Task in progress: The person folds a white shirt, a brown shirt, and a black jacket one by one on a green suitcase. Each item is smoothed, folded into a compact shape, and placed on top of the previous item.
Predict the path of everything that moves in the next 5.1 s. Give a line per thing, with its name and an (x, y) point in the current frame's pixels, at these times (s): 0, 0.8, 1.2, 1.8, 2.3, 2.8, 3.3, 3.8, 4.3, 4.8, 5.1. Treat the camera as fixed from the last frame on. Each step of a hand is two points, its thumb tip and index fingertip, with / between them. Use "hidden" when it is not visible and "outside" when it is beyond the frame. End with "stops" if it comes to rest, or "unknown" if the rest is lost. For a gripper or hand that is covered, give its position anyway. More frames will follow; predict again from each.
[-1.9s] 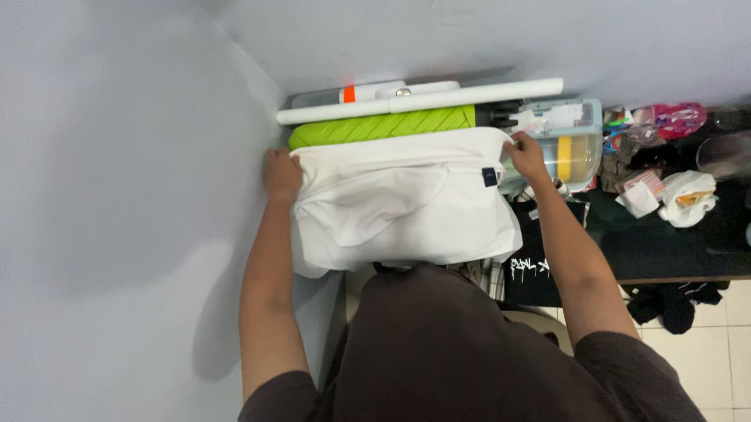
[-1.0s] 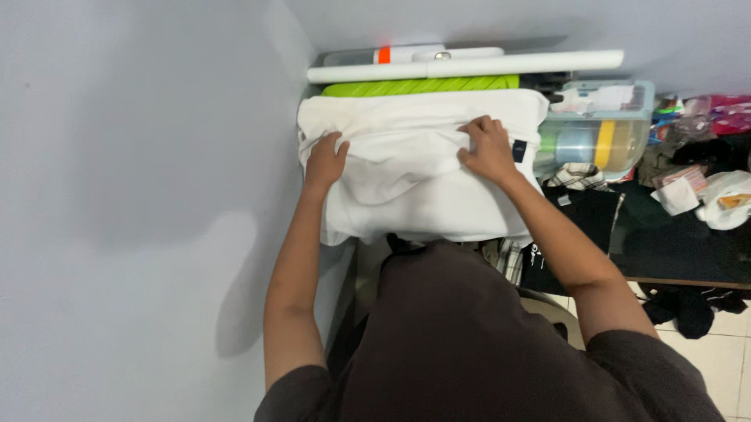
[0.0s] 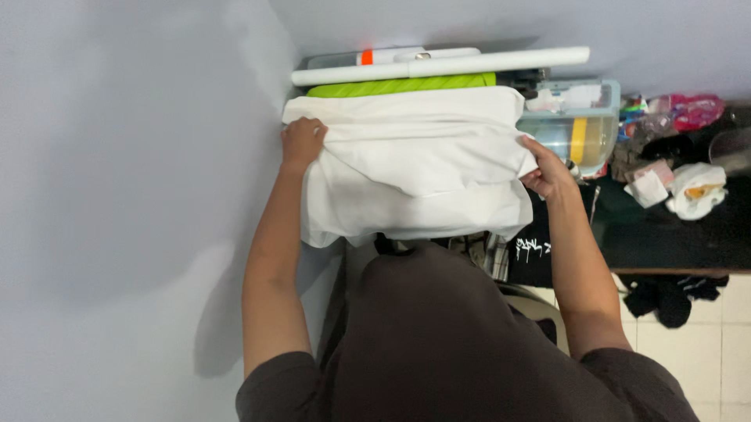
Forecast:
white collared shirt: (413, 164) (402, 174) (405, 173) (414, 165) (414, 182) (413, 193) (412, 197) (409, 207) (415, 212) (412, 216) (404, 214)
left hand: (326, 128)/(321, 129) (324, 122)/(318, 125) (325, 119)/(317, 118) (379, 147)/(343, 113) (347, 161)/(312, 139) (342, 274)/(328, 267) (335, 261)/(329, 253) (304, 275)/(307, 270) (329, 278)/(329, 280) (301, 270)/(277, 255) (289, 269)/(285, 252)
right hand: (523, 136)/(518, 138) (531, 129)/(531, 127) (537, 134)/(547, 141) (560, 114)/(559, 125) (537, 159)/(539, 161) (544, 240)/(528, 229) (544, 263)/(516, 257) (539, 275)/(526, 268) (550, 283)/(583, 282) (589, 255)/(598, 243) (578, 265)/(577, 240)

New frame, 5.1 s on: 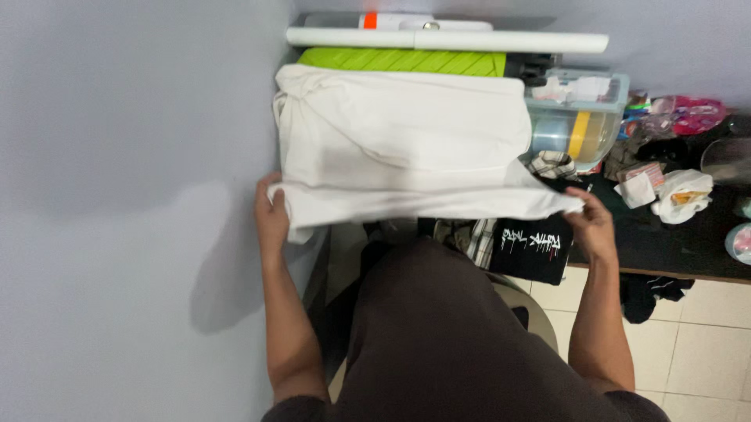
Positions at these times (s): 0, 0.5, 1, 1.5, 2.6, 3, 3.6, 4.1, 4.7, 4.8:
white collared shirt: (405, 148) (403, 166) (401, 153) (399, 139) (401, 133) (400, 139) (386, 135) (385, 140) (386, 154) (384, 157)
left hand: (281, 191)/(278, 173) (281, 243)/(291, 242) (282, 164)/(287, 154) (330, 168)/(316, 131) (294, 153)/(287, 127) (292, 151)/(287, 128) (340, 181)/(352, 177) (321, 151)/(342, 137) (321, 159)/(337, 148) (318, 164)/(340, 153)
right hand: (565, 216)/(568, 193) (549, 251)/(543, 249) (563, 174)/(558, 181) (533, 171)/(535, 166) (408, 197)/(405, 189) (351, 207)/(354, 203) (384, 154)/(376, 150) (388, 224)/(388, 200) (459, 240)/(448, 208) (463, 246)/(453, 220)

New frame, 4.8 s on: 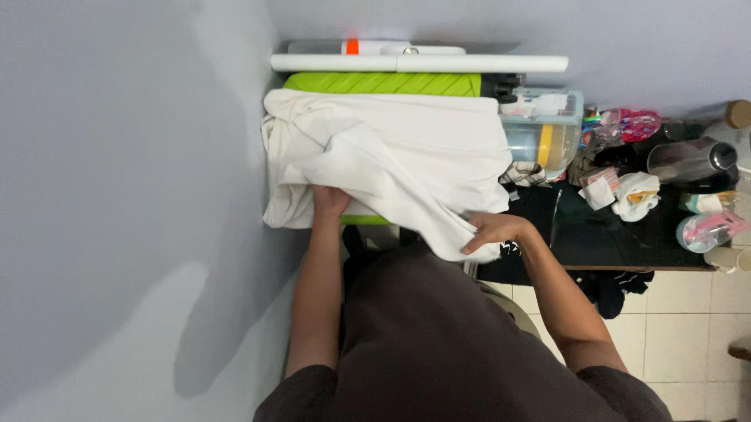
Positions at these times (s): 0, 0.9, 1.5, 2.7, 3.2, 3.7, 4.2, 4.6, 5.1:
white collared shirt: (387, 159) (403, 131) (401, 128) (397, 131) (422, 134) (438, 140) (436, 151) (433, 149) (458, 145)
left hand: (320, 166)/(343, 156) (311, 155)/(322, 152) (263, 183)/(281, 183) (262, 156)/(259, 115) (475, 205)/(476, 174) (414, 151)/(402, 120) (451, 84)/(448, 63) (468, 93)/(459, 81) (514, 74)/(512, 77)
right hand: (466, 250)/(455, 224) (465, 126)/(471, 107) (364, 132)/(371, 97) (351, 130)/(353, 97) (434, 143)/(421, 121) (482, 141)/(470, 119) (492, 202)/(499, 189) (445, 216)/(463, 189) (517, 211)/(520, 200)

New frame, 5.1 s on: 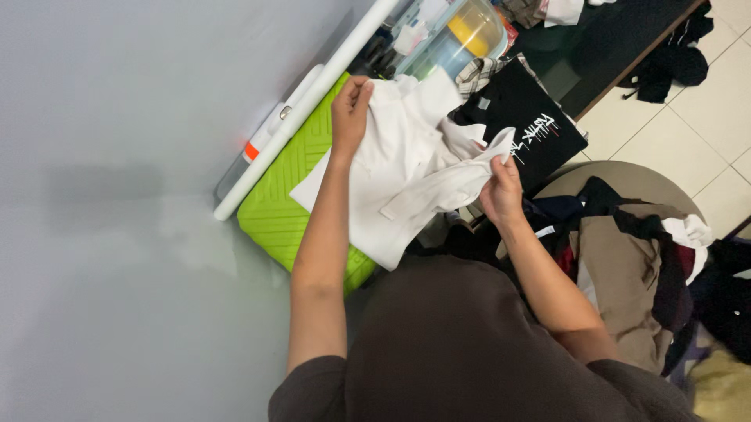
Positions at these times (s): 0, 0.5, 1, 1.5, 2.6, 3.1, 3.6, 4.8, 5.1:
white collared shirt: (399, 170) (413, 154) (412, 152) (417, 147) (405, 154) (413, 147) (429, 161) (695, 104) (633, 113)
left hand: (370, 86)/(372, 87) (393, 98)/(380, 77) (366, 98)/(364, 85) (372, 107)/(370, 94) (349, 142)/(335, 136) (360, 131)/(365, 102) (391, 140)/(406, 116) (658, 170)/(641, 143) (621, 188)/(631, 168)
right hand: (497, 155)/(490, 142) (485, 147)/(495, 131) (493, 159)/(501, 159) (481, 152)/(478, 145) (447, 185)/(445, 194) (436, 183)/(436, 192) (440, 186)/(438, 177) (727, 122)/(703, 111) (675, 131)/(665, 127)

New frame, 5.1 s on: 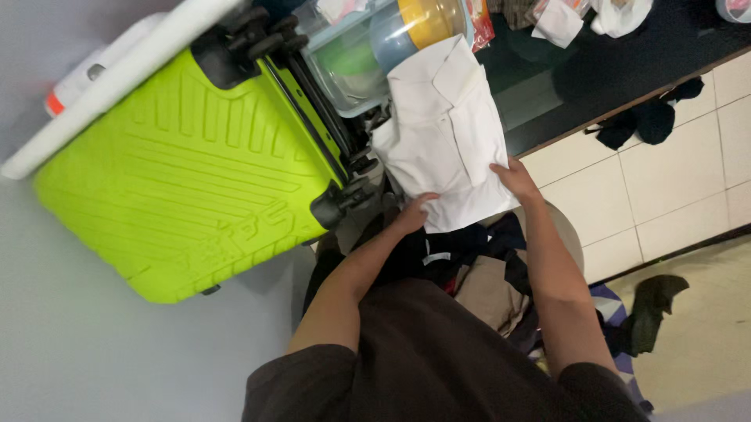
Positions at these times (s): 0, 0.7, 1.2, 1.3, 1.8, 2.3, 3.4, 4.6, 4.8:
white collared shirt: (444, 138) (434, 90) (423, 97) (425, 98) (444, 95) (479, 95) outside stops
brown shirt: (490, 295) (490, 295) (490, 295) (490, 295) (490, 295) (490, 295) (490, 295) (538, 270) (545, 251)
left hand: (428, 212)/(443, 194) (397, 139)/(379, 122) (403, 156)/(383, 131) (406, 160)/(376, 138) (422, 195)/(420, 191) (423, 189)/(421, 181) (472, 231)/(487, 223) (488, 223)/(500, 223) (496, 234)/(531, 218)
right hand: (492, 165)/(490, 156) (461, 126)/(471, 106) (468, 132)/(470, 119) (473, 127)/(483, 115) (489, 184)/(494, 176) (482, 174)/(507, 153) (488, 267)/(497, 270) (541, 343)/(531, 336) (567, 324)/(561, 316)

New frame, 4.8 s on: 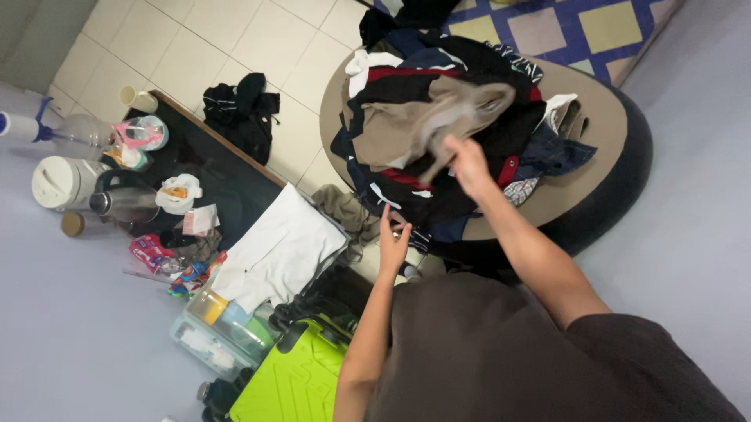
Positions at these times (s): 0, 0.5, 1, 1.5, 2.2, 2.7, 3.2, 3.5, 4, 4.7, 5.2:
brown shirt: (432, 123) (391, 216) (391, 227) (426, 245) (384, 264) (378, 311) (410, 329) (426, 331) (428, 354) (468, 385) (448, 392)
left hand: (411, 225)/(387, 205) (406, 230)/(391, 209) (392, 248)/(398, 237) (445, 283)/(438, 270) (401, 363)/(390, 349) (510, 397)/(486, 392) (560, 419)/outside outside outside outside outside
right hand: (449, 138)/(446, 143) (442, 247)/(428, 243) (464, 235)/(444, 226) (490, 279)/(459, 269) (355, 221)/(352, 230) (303, 335)/(302, 343) outside outside outside (511, 420)/outside (466, 388)/(456, 394)

